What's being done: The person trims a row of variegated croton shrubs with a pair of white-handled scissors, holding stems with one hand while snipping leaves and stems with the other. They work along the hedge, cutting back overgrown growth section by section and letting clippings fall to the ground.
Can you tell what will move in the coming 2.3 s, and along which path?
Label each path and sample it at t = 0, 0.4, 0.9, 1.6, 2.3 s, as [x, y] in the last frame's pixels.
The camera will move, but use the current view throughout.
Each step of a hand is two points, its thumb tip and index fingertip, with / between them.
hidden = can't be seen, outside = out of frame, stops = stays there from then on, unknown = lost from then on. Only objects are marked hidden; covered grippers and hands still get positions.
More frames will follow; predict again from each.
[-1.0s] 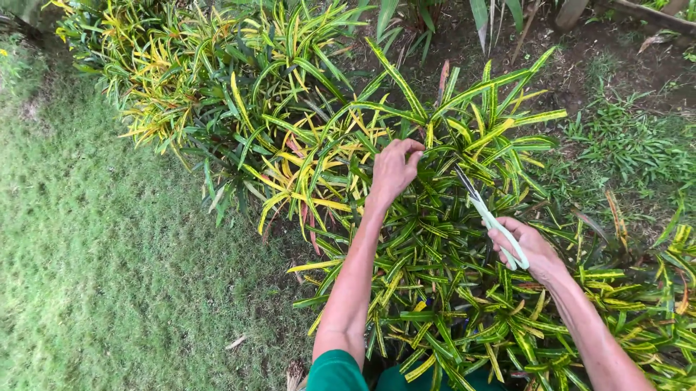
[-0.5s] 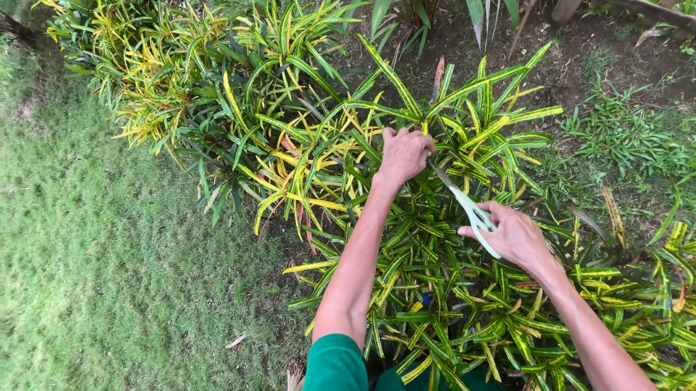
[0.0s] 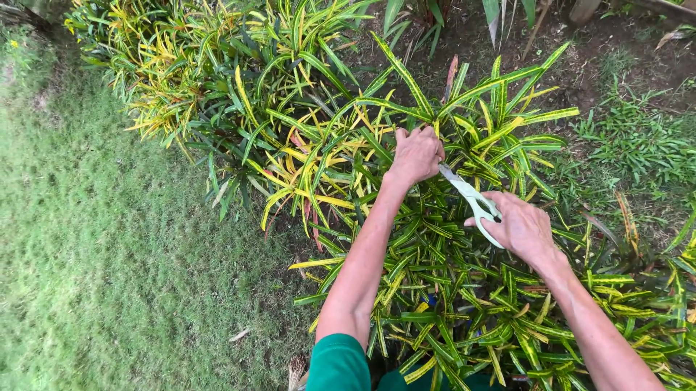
white-handled scissors: [472, 198] [476, 218] [482, 208] [471, 198] [474, 187]
left hand: [433, 162]/[439, 162] [424, 134]/[421, 142] [429, 160]/[428, 159] [424, 163]/[424, 167] [423, 160]/[423, 165]
right hand: [469, 223]/[486, 194] [471, 245]/[488, 222] [479, 224]/[480, 220] [470, 214]/[474, 206] [473, 204]/[478, 195]

